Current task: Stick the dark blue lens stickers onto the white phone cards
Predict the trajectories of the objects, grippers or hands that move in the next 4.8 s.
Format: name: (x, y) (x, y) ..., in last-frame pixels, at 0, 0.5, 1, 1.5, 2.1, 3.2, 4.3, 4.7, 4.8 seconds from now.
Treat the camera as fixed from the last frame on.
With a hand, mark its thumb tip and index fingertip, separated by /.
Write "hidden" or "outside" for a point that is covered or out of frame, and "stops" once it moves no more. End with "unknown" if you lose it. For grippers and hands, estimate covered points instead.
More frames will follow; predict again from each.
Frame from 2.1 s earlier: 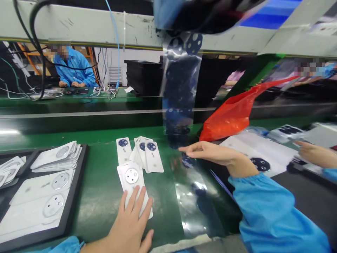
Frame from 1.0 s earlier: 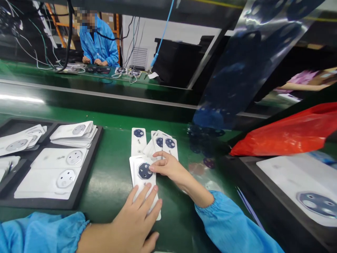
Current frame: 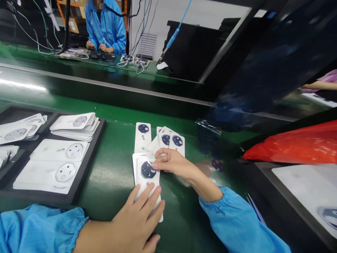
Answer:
dark blue lens sticker: (148, 170) (148, 169) (149, 169) (149, 169) (148, 169) (149, 170) (179, 139) stops
clear plastic backing sheet: (229, 212) (229, 212) (229, 212) (229, 212) (229, 212) (229, 212) (229, 212) (223, 218) (223, 217)
left hand: (162, 238)/(165, 204) (162, 239)/(165, 205) (161, 237)/(166, 204) (162, 239)/(166, 205) (152, 230)/(165, 204) (148, 227)/(165, 205) (146, 214)/(165, 201) stops
right hand: (151, 166)/(156, 160) (151, 166)/(156, 160) (151, 166)/(156, 160) (152, 166)/(156, 160) (150, 168)/(156, 161) (154, 166)/(158, 162) (218, 164)/(210, 152) (208, 160)/(208, 154) (209, 161)/(209, 157)

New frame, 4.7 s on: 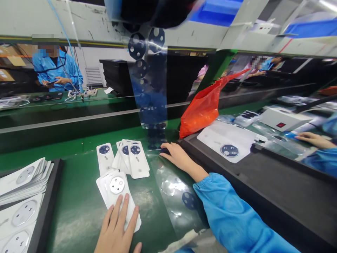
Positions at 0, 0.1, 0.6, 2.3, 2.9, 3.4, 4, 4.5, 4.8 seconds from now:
white phone card with dark lens: hidden hidden hidden (285, 187) (274, 186) (307, 191) (318, 198) (321, 210) (322, 213)
dark blue lens sticker: hidden hidden (165, 147) (161, 143) (167, 141) (166, 140) (165, 143) stops
left hand: (129, 234)/(139, 208) (130, 234)/(139, 208) (130, 235)/(139, 208) (243, 216)/(224, 200) (246, 166)/(219, 156) (274, 176)/(232, 161) (278, 178)/(239, 167) (268, 182)/(235, 168) (267, 181)/(235, 168)
right hand: (161, 154)/(160, 149) (162, 154)/(161, 151) (178, 140)/(170, 151) (165, 146)/(160, 145) (170, 137)/(169, 141) stops

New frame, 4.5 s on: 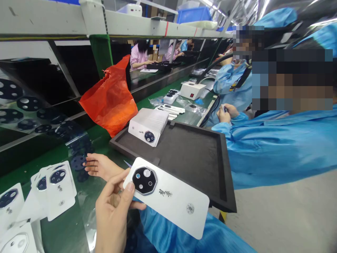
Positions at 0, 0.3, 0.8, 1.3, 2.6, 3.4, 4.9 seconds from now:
white phone card with dark lens: (166, 195) (166, 197) (164, 199) (89, 180) (62, 226) (58, 232) outside
dark blue lens sticker: (79, 162) (79, 162) (80, 162) (70, 153) hidden hidden hidden
left hand: (136, 183)/(129, 170) (135, 183)/(129, 171) (137, 182)/(131, 173) (64, 194)/(55, 187) (50, 216)/(37, 218) (37, 225)/(36, 219) (80, 240)/(22, 244)
right hand: (88, 154)/(86, 160) (88, 154)/(86, 160) (89, 155)/(87, 160) (83, 158)/(79, 157) (74, 235)/(49, 213) (77, 233)/(43, 222) unknown

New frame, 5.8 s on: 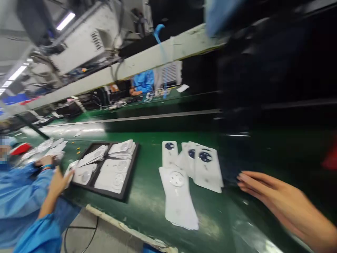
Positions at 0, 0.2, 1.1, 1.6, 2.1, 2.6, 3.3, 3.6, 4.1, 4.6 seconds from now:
dark blue lens sticker: hidden (237, 170) (175, 179) (177, 180) (177, 181) (178, 181) (178, 180) (178, 181) (180, 184) (213, 150)
white phone card: (179, 197) (179, 197) (182, 199) (183, 200) (183, 200) (183, 199) (183, 199) (183, 198) (185, 201) (215, 164)
right hand: (242, 173)/(243, 174) (241, 173)/(245, 172) (176, 177)/(179, 173) (179, 180)/(183, 176) (180, 180)/(186, 178) (181, 179)/(185, 177) (182, 179)/(184, 177) (183, 179)/(183, 179) (180, 177)/(187, 179) (216, 142)/(214, 146)

